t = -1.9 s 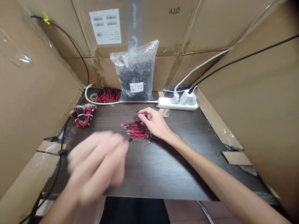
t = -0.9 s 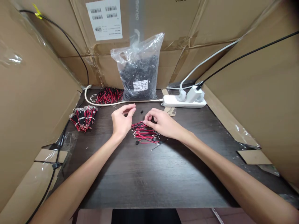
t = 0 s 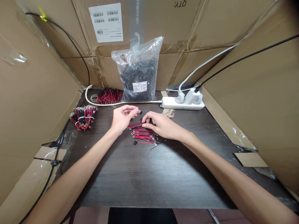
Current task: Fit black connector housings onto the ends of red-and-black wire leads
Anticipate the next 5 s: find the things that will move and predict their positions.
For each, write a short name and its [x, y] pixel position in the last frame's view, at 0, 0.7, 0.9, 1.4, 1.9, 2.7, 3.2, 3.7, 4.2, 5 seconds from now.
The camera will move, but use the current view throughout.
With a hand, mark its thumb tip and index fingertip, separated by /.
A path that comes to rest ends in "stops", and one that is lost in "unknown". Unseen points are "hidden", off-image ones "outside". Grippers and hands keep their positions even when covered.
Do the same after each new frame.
small black connector housing: hidden [136, 111] [135, 112] [139, 112] [139, 113] [141, 114] stops
black wire lead: hidden [141, 116] hidden hidden hidden [144, 118] [147, 113] stops
left hand: [141, 109]/[138, 109] [138, 108]/[136, 107] [138, 107]/[136, 107] [140, 113]/[139, 107] [142, 116]/[139, 111] [143, 118]/[141, 112] [143, 116]/[141, 111] [142, 116]/[141, 111] [143, 116]/[141, 111] [144, 118]/[143, 113]
right hand: [143, 124]/[144, 124] [144, 117]/[147, 122] [143, 123]/[147, 126] [145, 132]/[148, 128] [146, 127]/[145, 125] [143, 121]/[144, 123] [146, 111]/[142, 111] [144, 116]/[140, 110] stops

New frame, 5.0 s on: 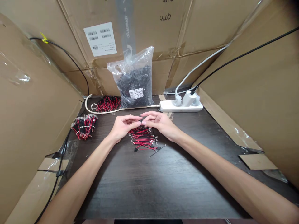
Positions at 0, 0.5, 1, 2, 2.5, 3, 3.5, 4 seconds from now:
small black connector housing: [141, 120] [141, 120] [140, 119] [141, 120] [141, 123] [137, 117] [134, 116] [133, 116]
black wire lead: [146, 121] [145, 122] [145, 121] [147, 122] [146, 124] [143, 119] [137, 121] [132, 124]
left hand: [142, 124]/[141, 119] [143, 124]/[142, 120] [142, 123]/[140, 118] [143, 124]/[141, 120] [143, 126]/[142, 121] [140, 121]/[137, 116] [133, 117]/[134, 113] [133, 118]/[135, 113]
right hand: [142, 123]/[141, 117] [143, 123]/[143, 113] [143, 119]/[142, 118] [142, 122]/[143, 124] [141, 124]/[142, 126] [144, 117]/[144, 120] [141, 126]/[145, 126] [139, 130]/[140, 131]

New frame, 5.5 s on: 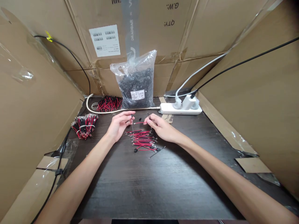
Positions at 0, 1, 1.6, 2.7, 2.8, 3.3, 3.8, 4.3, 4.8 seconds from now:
small black connector housing: [133, 116] [133, 115] [134, 114] [135, 115] [135, 114] [135, 115] [138, 119] stops
black wire lead: [133, 126] [135, 127] [140, 121] [141, 121] [141, 121] [142, 120] hidden hidden hidden
red wire lead: [140, 123] [144, 117] [140, 119] [141, 119] [141, 119] [142, 118] [145, 120] stops
left hand: [132, 118]/[134, 113] [133, 117]/[134, 112] [136, 117]/[134, 112] [137, 118]/[135, 112] [137, 118]/[135, 112] [137, 118]/[136, 113] [142, 122]/[139, 117] stops
right hand: [146, 120]/[145, 125] [145, 121]/[142, 119] [143, 124]/[140, 123] [145, 121]/[141, 122] [145, 121]/[142, 122] [145, 121]/[142, 121] [143, 122]/[143, 121] stops

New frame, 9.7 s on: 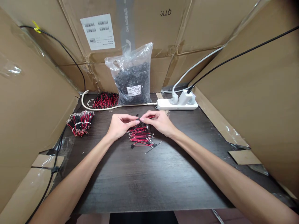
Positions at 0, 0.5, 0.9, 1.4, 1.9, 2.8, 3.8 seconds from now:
small black connector housing: [139, 119] [138, 119] [136, 118] [131, 113] [130, 108] [126, 112] [125, 113]
black wire lead: hidden hidden [142, 119] [138, 114] [136, 114] [134, 117] [133, 116]
red wire lead: [145, 119] [145, 118] [142, 118] [138, 113] [137, 113] [134, 115] [133, 115]
left hand: [141, 122]/[139, 119] [141, 122]/[138, 118] [139, 121]/[137, 118] [134, 116]/[132, 113] [134, 113]/[126, 106] [138, 115]/[136, 116] [137, 114]/[135, 115]
right hand: [141, 120]/[141, 121] [140, 119]/[140, 120] [142, 119]/[141, 118] [143, 115]/[145, 113] [141, 119]/[142, 115] [140, 119]/[141, 113] [140, 118]/[142, 118]

